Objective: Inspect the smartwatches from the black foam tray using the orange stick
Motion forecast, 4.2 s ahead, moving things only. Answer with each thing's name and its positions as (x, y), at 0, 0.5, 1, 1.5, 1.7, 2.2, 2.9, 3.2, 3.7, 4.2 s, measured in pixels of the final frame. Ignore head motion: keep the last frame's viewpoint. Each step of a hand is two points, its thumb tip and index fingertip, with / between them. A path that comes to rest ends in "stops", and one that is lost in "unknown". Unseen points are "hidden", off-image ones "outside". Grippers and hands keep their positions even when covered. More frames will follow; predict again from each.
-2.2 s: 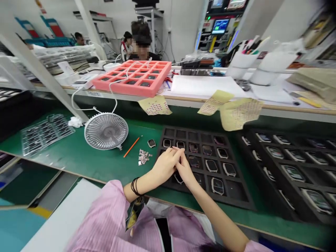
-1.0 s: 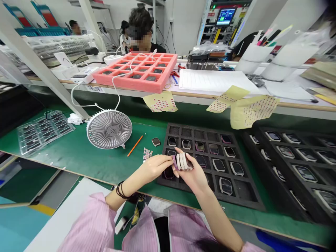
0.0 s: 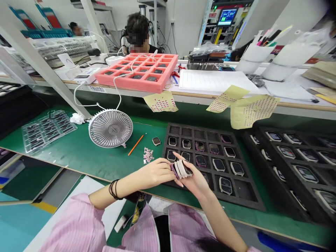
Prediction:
stack of mostly silver smartwatches: (181, 169) (175, 190) (178, 176) (181, 169) (180, 171) (178, 182) (167, 196) (164, 190) (176, 170) (181, 163)
left hand: (174, 179)/(175, 181) (170, 198)/(173, 181) (152, 159)/(152, 158) (163, 169)/(165, 168) (171, 176)/(174, 177) (172, 186)/(174, 187) (164, 206)/(162, 186) (158, 175)/(158, 165) (152, 158)/(152, 160) (172, 160)/(171, 161)
right hand: (182, 161)/(173, 152) (173, 182)/(167, 166) (179, 167)/(175, 155) (181, 158)/(170, 152) (178, 160)/(166, 155) (175, 170)/(172, 179) (162, 186)/(158, 191) (163, 179)/(155, 172) (177, 161)/(171, 151) (183, 157)/(183, 142)

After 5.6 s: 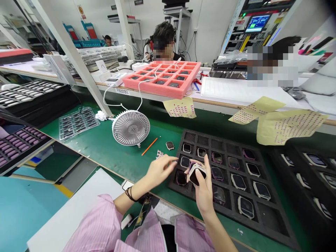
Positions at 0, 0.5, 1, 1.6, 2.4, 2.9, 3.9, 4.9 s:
stack of mostly silver smartwatches: hidden (199, 174) (203, 173) (211, 172) (224, 169) (222, 149) (230, 151) (226, 153)
silver smartwatch: hidden hidden hidden hidden hidden hidden (213, 146) (206, 148)
left hand: (175, 164)/(177, 160) (159, 156)/(159, 158) (199, 168)/(204, 164) (204, 169)/(209, 163) (216, 179)/(224, 164) (217, 154)/(227, 145) (224, 156)/(222, 144) (209, 144)/(213, 137)

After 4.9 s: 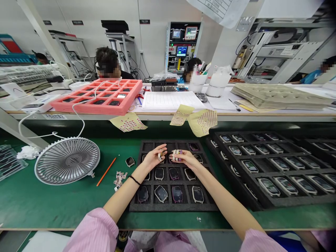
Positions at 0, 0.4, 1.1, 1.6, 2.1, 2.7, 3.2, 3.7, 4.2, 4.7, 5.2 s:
stack of mostly silver smartwatches: (176, 155) (176, 156) (176, 156) (176, 156) (176, 156) (175, 155) (169, 150) (172, 145) hidden hidden hidden
silver smartwatch: (161, 156) (161, 157) (161, 157) (161, 157) (161, 157) (152, 148) (149, 144) stops
left hand: (163, 152)/(165, 144) (163, 152)/(165, 146) (163, 152)/(165, 146) (163, 152)/(166, 146) (164, 152)/(165, 145) (156, 148)/(159, 143) (155, 148)/(158, 141) (174, 150)/(175, 139) (168, 149)/(170, 138) (161, 149)/(164, 143) (153, 145)/(155, 136)
right hand: (173, 156)/(173, 152) (173, 156)/(172, 153) (173, 156)/(172, 153) (173, 156)/(172, 153) (173, 156)/(172, 153) (171, 155)/(171, 152) (165, 150)/(166, 147) (174, 142)/(173, 143) (178, 140)/(177, 138) (171, 151)/(168, 145) (171, 159)/(167, 152)

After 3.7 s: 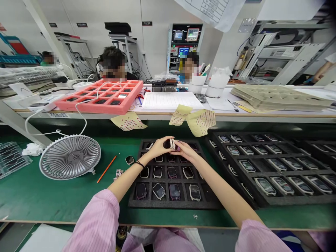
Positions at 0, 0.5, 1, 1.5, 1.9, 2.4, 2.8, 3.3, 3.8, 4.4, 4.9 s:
stack of mostly purple smartwatches: hidden hidden hidden hidden hidden hidden (200, 158) (199, 156) (185, 156) stops
left hand: (173, 150)/(174, 138) (167, 148)/(169, 138) (161, 148)/(164, 142) (153, 145)/(154, 136) (186, 147)/(189, 141) (196, 150)/(197, 139) (200, 164)/(202, 153) (199, 162)/(202, 153) (185, 160)/(187, 154) stops
right hand: (173, 141)/(172, 143) (177, 140)/(176, 137) (170, 151)/(168, 144) (170, 158)/(166, 151) (161, 177)/(156, 171) (162, 176)/(157, 172) (163, 176)/(157, 171) (163, 176)/(158, 171) (161, 175)/(160, 174) stops

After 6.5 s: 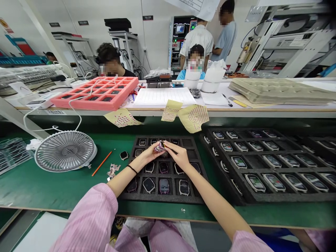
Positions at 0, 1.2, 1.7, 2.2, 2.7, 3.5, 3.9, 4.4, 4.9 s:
stack of mostly purple smartwatches: (160, 147) (163, 149) hidden hidden hidden (143, 168) (137, 169) (134, 176) (134, 184)
left hand: (161, 141)/(161, 144) (163, 141)/(166, 147) (170, 146)/(169, 143) (165, 156)/(170, 148) (160, 162)/(165, 152) (118, 170)/(120, 170) (119, 170)/(124, 170) (121, 185)/(128, 188) (123, 197)/(127, 198)
right hand: (166, 149)/(162, 144) (164, 153)/(162, 140) (174, 146)/(179, 131) (174, 146)/(172, 137) (157, 157)/(157, 150) (144, 160)/(139, 160) (139, 160)/(131, 162) (134, 167)/(125, 169) (133, 175)/(126, 180)

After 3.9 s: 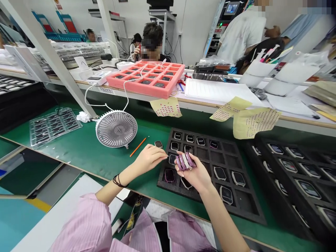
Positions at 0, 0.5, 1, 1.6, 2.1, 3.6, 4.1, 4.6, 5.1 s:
stack of mostly purple smartwatches: (185, 162) (186, 168) (186, 176) (179, 183) (177, 180) (179, 182) (173, 195) (177, 188) (178, 181)
left hand: (164, 157)/(166, 157) (173, 173)/(178, 178) (177, 186)/(178, 187) (173, 192)/(171, 183) (148, 163)/(150, 162) (172, 187)/(172, 188) (172, 201)/(167, 187) (151, 166)/(153, 164) (161, 175)/(166, 174)
right hand: (187, 153)/(178, 153) (185, 159)/(174, 158) (185, 167)/(175, 169) (178, 173)/(168, 171) (176, 170)/(169, 163) (175, 173)/(166, 167) (168, 189)/(161, 182) (177, 177)/(166, 168) (178, 170)/(164, 166)

